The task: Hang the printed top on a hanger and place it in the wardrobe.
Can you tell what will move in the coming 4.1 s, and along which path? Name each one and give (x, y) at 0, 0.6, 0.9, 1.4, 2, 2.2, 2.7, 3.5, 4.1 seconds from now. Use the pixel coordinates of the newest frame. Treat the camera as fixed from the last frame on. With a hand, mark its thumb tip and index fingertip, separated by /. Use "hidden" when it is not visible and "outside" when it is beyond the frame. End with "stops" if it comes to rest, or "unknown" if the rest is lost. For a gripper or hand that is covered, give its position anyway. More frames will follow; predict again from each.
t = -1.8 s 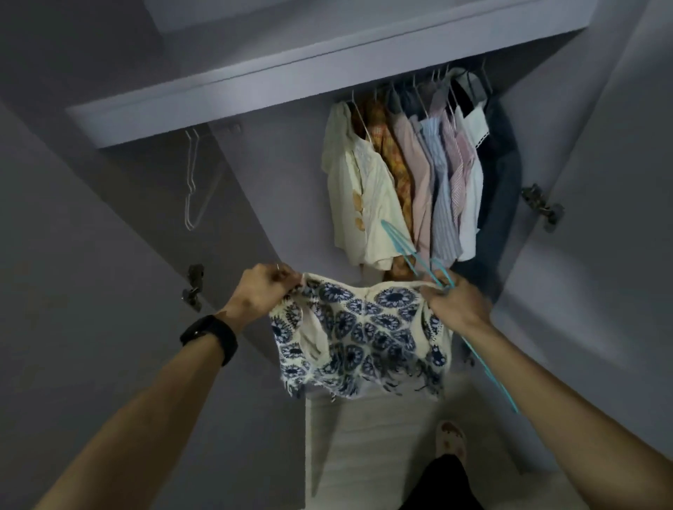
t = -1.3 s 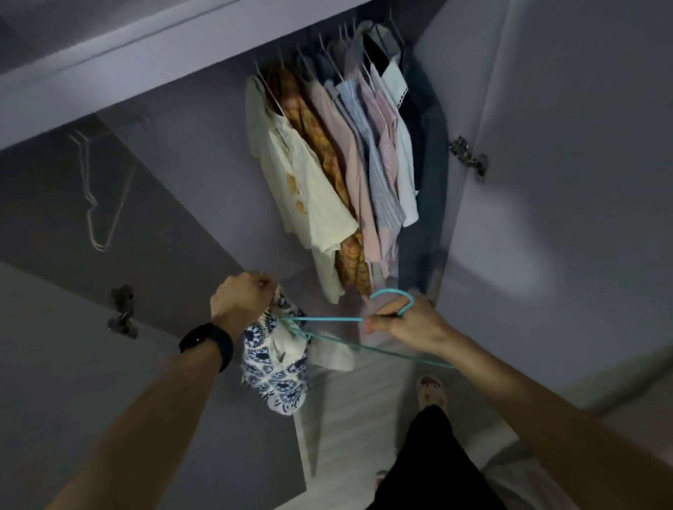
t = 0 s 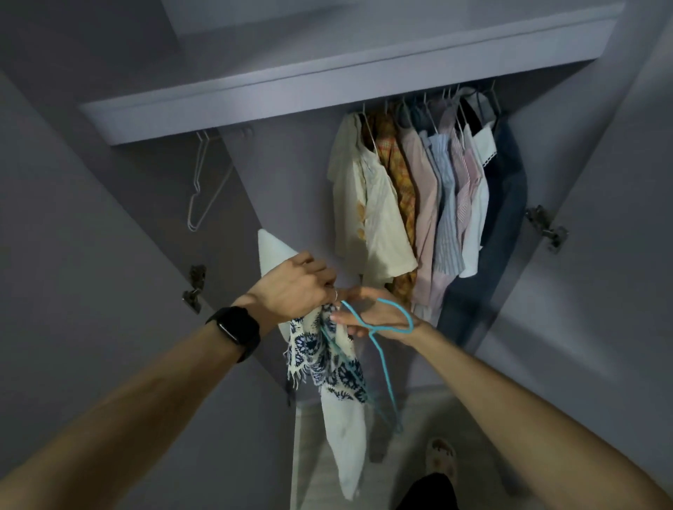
blue and white printed top: (324, 358) (311, 322) (323, 307) (352, 313) (333, 310) (323, 312) (306, 304) (308, 317) (305, 295)
turquoise hanger: (357, 331) (336, 300) (315, 254) (346, 247) (331, 235) (334, 235) (299, 221) (304, 242) (299, 227)
left hand: (318, 292)/(327, 298) (293, 284)/(304, 278) (265, 237)/(278, 223) (303, 235)/(300, 229) (283, 230)/(284, 227) (297, 231)/(298, 230) (221, 180)/(248, 207) (315, 224)/(309, 233) (306, 206)/(301, 219)
right hand: (334, 321)/(337, 312) (339, 271)/(346, 264) (414, 256)/(415, 242) (418, 231)/(422, 235) (425, 214)/(416, 211) (360, 218)/(353, 214) (356, 207)/(362, 211) (364, 246)/(357, 235) (363, 230)/(359, 214)

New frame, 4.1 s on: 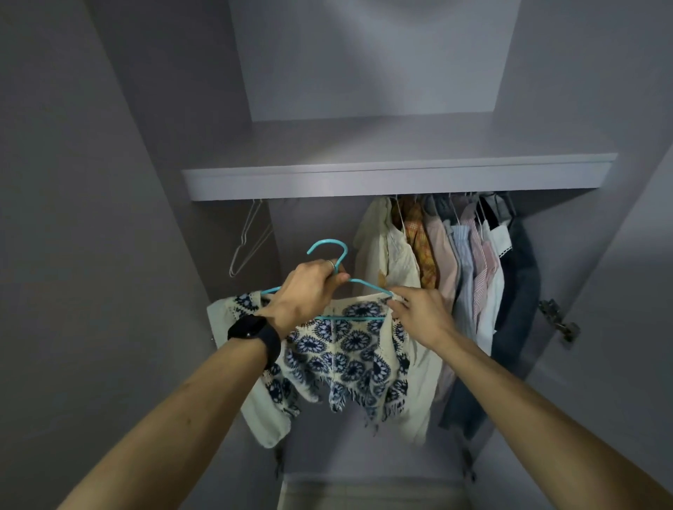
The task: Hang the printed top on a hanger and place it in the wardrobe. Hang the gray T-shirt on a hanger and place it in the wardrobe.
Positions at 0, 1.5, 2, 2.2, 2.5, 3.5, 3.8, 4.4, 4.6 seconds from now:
blue and white printed top: (331, 352) (354, 310) (352, 275) (359, 279) (360, 277) (376, 277) stops
turquoise hanger: (334, 289) (358, 254) (374, 208) (379, 213) (374, 223) (383, 225) stops
left hand: (346, 273)/(339, 283) (315, 195)/(299, 161) (309, 196)/(298, 163) (310, 198)/(299, 165) (312, 202)/(299, 166) (500, 371)/(502, 334) (607, 480)/(640, 457) outside outside
right hand: (390, 300)/(387, 285) (367, 274)/(373, 277) (368, 237)/(375, 236) (372, 243)/(383, 243) (364, 245)/(376, 238) (584, 397)/(581, 388) outside unknown

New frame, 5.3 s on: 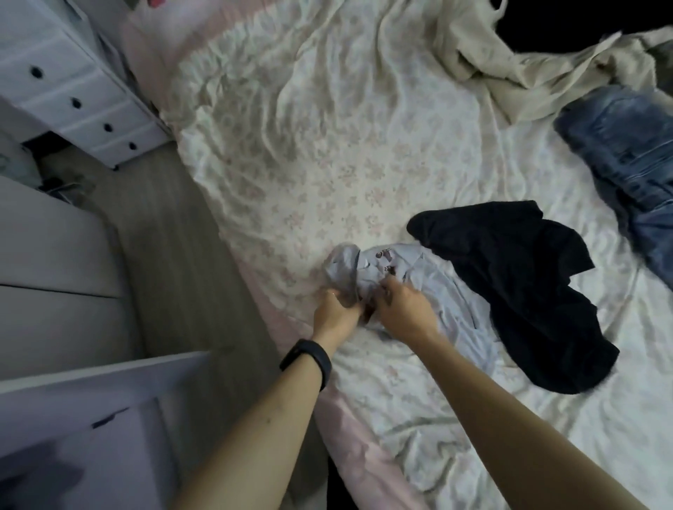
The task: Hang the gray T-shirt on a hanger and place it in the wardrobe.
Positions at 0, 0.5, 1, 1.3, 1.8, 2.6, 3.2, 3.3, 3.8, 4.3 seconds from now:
gray T-shirt with dog print: (415, 294) (413, 336) (391, 397) (227, 496) outside outside outside outside outside hidden
left hand: (366, 300)/(355, 304) (373, 373)/(377, 376) (293, 463)/(303, 423) outside unknown
right hand: (379, 291)/(383, 290) (377, 430)/(386, 417) outside outside/(108, 450) outside unknown

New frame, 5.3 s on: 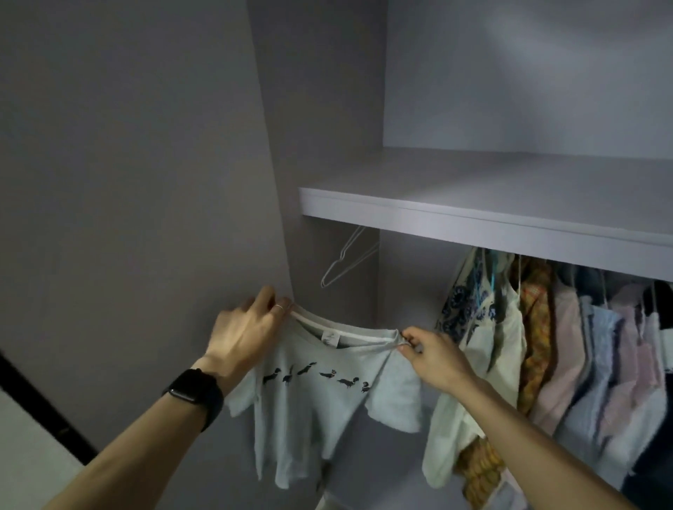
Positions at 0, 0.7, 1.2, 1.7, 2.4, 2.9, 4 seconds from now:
gray T-shirt with dog print: (316, 389) (260, 366) (254, 372) (251, 368) (278, 402) (371, 482) (372, 404)
white wire hanger: (347, 256) (350, 249) (347, 252) (361, 240) (379, 359) (403, 439) (451, 309)
left hand: (275, 318)/(283, 299) (253, 286)/(268, 258) (251, 288)/(265, 262) (246, 286)/(263, 256) (293, 333)/(309, 312) (355, 410)/(374, 406) (385, 313)/(384, 319)
right hand: (397, 347)/(401, 345) (326, 265)/(332, 280) (334, 268)/(336, 270) (358, 248)/(361, 259) (405, 405)/(420, 454) (425, 444)/(421, 436) (488, 331)/(480, 340)

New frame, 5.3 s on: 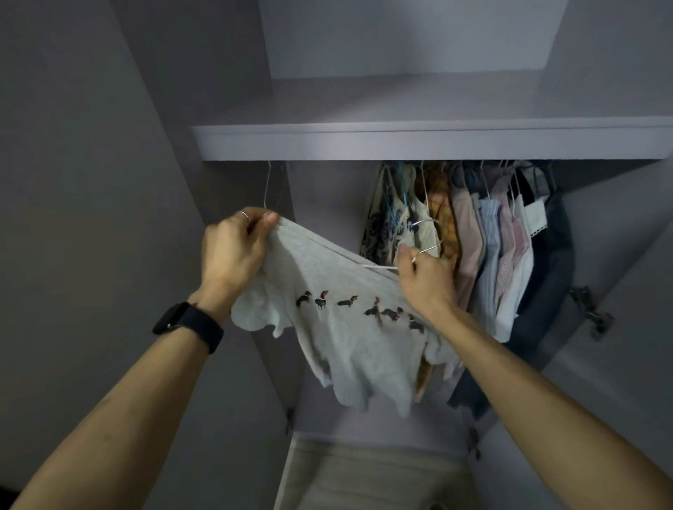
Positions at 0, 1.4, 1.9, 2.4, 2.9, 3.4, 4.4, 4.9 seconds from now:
gray T-shirt with dog print: (342, 315) (326, 333) (333, 339) (340, 356) (345, 370) (354, 359) (355, 262) (372, 249)
white wire hanger: (389, 268) (320, 270) (336, 284) (340, 302) (343, 314) (349, 285) (358, 198) (375, 187)
left hand: (274, 212)/(275, 216) (319, 249)/(318, 260) (337, 262)/(334, 271) (345, 279)/(341, 291) (345, 296)/(340, 307) (346, 267)/(342, 261) (316, 158)/(305, 119) (319, 160)/(307, 122)
right hand: (403, 244)/(402, 271) (424, 289)/(428, 300) (404, 291)/(399, 291) (399, 313)/(399, 312) (399, 324)/(395, 315) (393, 307)/(393, 306) (362, 215)/(365, 219) (378, 208)/(384, 204)

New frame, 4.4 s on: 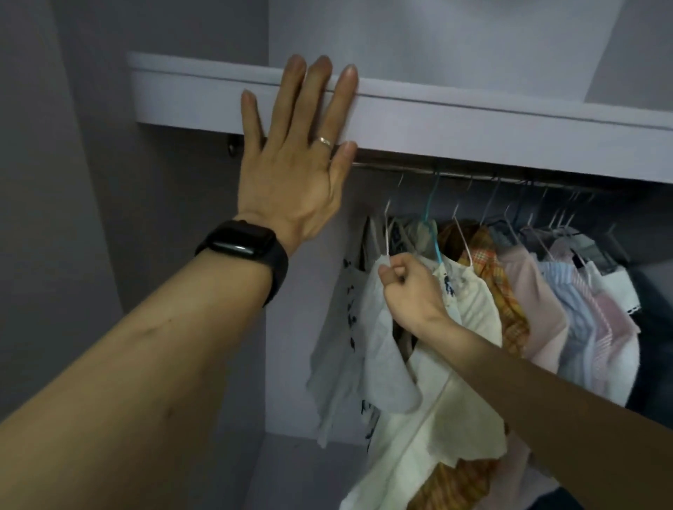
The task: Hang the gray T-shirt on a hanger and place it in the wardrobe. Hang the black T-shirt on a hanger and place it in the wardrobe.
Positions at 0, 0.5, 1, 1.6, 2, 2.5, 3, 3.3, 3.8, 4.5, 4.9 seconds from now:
gray T-shirt with dog print: (363, 336) (383, 321) (395, 306) (395, 306) (395, 306) hidden hidden hidden hidden hidden hidden
white wire hanger: (387, 231) (402, 227) (414, 217) (414, 217) hidden hidden hidden hidden hidden hidden hidden
left hand: (343, 143)/(336, 73) (346, 147)/(339, 78) (361, 151)/(342, 68) (534, 485)/(519, 429) outside unknown
right hand: (384, 262)/(385, 269) (400, 259)/(404, 257) (455, 265)/(461, 251) outside/(647, 486) outside unknown

